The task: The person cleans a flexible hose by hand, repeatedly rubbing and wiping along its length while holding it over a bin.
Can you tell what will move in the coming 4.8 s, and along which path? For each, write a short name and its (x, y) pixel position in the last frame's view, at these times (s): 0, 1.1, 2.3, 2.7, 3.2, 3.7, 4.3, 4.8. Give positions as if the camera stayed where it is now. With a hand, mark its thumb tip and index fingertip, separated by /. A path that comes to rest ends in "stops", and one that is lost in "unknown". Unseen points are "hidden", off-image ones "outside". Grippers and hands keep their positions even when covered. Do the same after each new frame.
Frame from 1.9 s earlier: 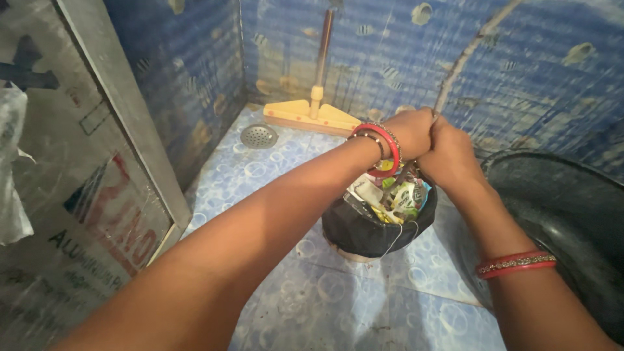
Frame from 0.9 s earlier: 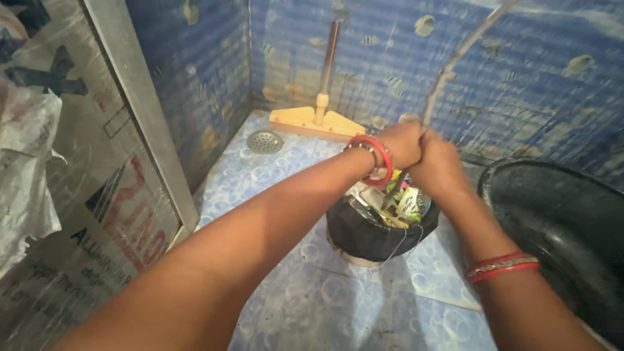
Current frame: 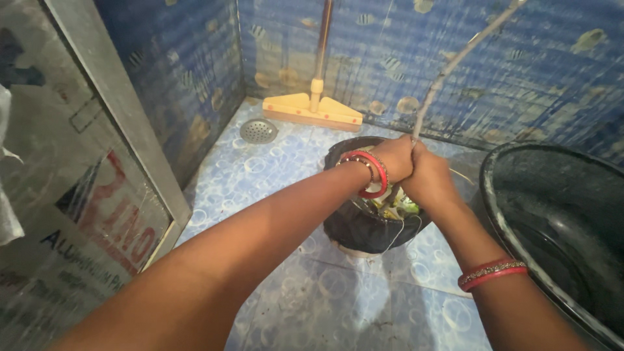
long curved wooden stick (hose-like): (432, 94) (439, 85) (452, 85) (442, 106) (439, 108) (450, 79) (440, 102) (444, 112)
left hand: (408, 161)/(408, 150) (413, 131)/(411, 120) (429, 117)/(431, 112) (416, 143)/(419, 138) (410, 151)/(415, 149) (414, 117)/(413, 115) (415, 137)/(414, 132) (413, 144)/(414, 144)
right hand: (400, 168)/(406, 145) (397, 136)/(412, 125) (419, 121)/(426, 111) (406, 152)/(417, 134) (405, 157)/(412, 141) (412, 120)/(417, 111) (409, 142)/(412, 131) (405, 147)/(405, 140)

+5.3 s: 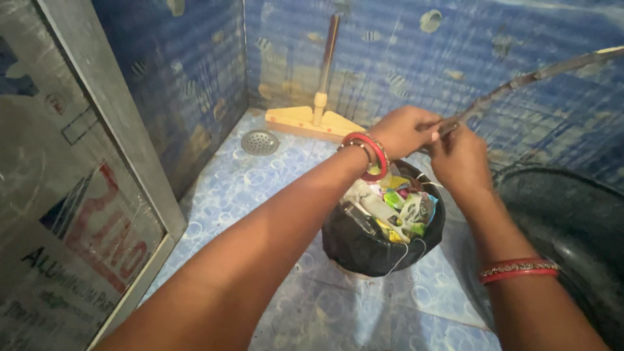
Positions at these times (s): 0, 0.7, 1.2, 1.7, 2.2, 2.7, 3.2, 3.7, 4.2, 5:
long curved wooden stick (hose-like): (480, 104) (463, 119) (451, 127) (496, 95) (482, 130) (453, 127) (475, 92) (466, 125) (478, 99) (453, 116)
left hand: (437, 136)/(445, 131) (431, 151)/(434, 146) (416, 156)/(419, 154) (419, 116)/(427, 109) (422, 125)/(431, 120) (428, 145)/(428, 153) (433, 139)/(436, 144) (439, 166)/(439, 161) (449, 146)/(446, 138) (429, 175)/(427, 166)
right hand: (432, 134)/(438, 131) (426, 151)/(428, 145) (416, 160)/(422, 152) (448, 134)/(453, 132) (440, 163)/(444, 161) (420, 170)/(426, 158) (434, 144)/(449, 140) (427, 176)/(435, 161) (446, 152)/(449, 142) (423, 188)/(429, 170)

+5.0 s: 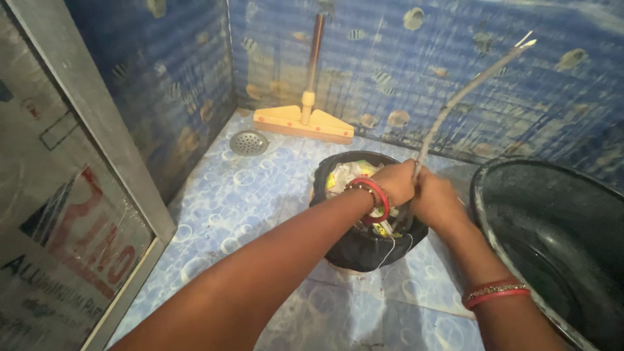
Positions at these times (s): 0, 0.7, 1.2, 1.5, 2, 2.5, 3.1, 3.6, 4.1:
long curved wooden stick (hose-like): (437, 125) (461, 100) (444, 129) (441, 133) (471, 105) (453, 136) (457, 113) (458, 119) (452, 138)
left hand: (415, 182)/(413, 173) (438, 151)/(438, 144) (422, 185)/(419, 174) (414, 193)/(411, 182) (440, 156)/(435, 149) (422, 178)/(419, 169) (426, 163)/(423, 154) (433, 166)/(428, 157) (423, 179)/(417, 168)
right hand: (410, 195)/(415, 176) (430, 162)/(438, 147) (413, 193)/(416, 175) (416, 197)/(415, 185) (431, 165)/(436, 149) (412, 180)/(420, 168) (418, 167)/(425, 155) (430, 170)/(430, 158) (417, 180)/(420, 168)

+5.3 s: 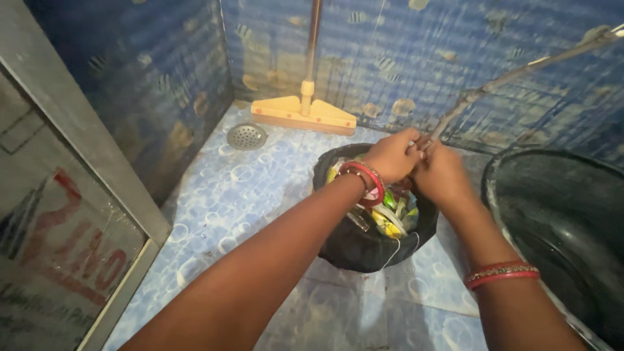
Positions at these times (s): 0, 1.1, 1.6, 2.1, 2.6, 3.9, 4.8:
long curved wooden stick (hose-like): (451, 113) (459, 90) (444, 113) (455, 119) (448, 88) (441, 99) (436, 110)
left hand: (421, 153)/(418, 144) (425, 135)/(423, 124) (410, 149)/(408, 142) (415, 153)/(420, 144) (411, 130)/(411, 125) (403, 143)/(402, 136) (393, 159)/(391, 157)
right hand: (411, 153)/(415, 146) (413, 138)/(419, 124) (402, 153)/(406, 144) (405, 156)/(412, 149) (391, 135)/(397, 121) (388, 151)/(397, 139) (382, 165)/(387, 152)

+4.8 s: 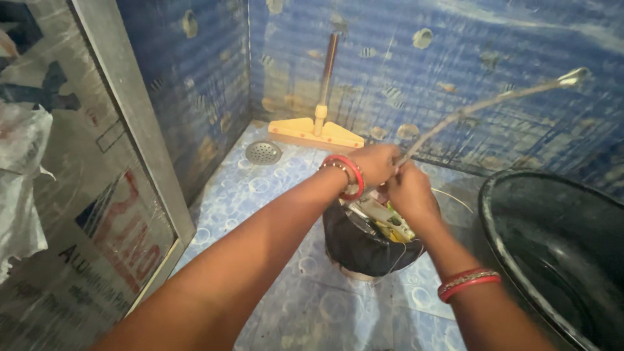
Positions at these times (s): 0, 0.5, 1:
left hand: (397, 170)/(395, 169) (415, 171)/(418, 167) (407, 176)/(400, 166)
right hand: (388, 175)/(392, 164) (405, 179)/(409, 162) (392, 181)/(402, 167)

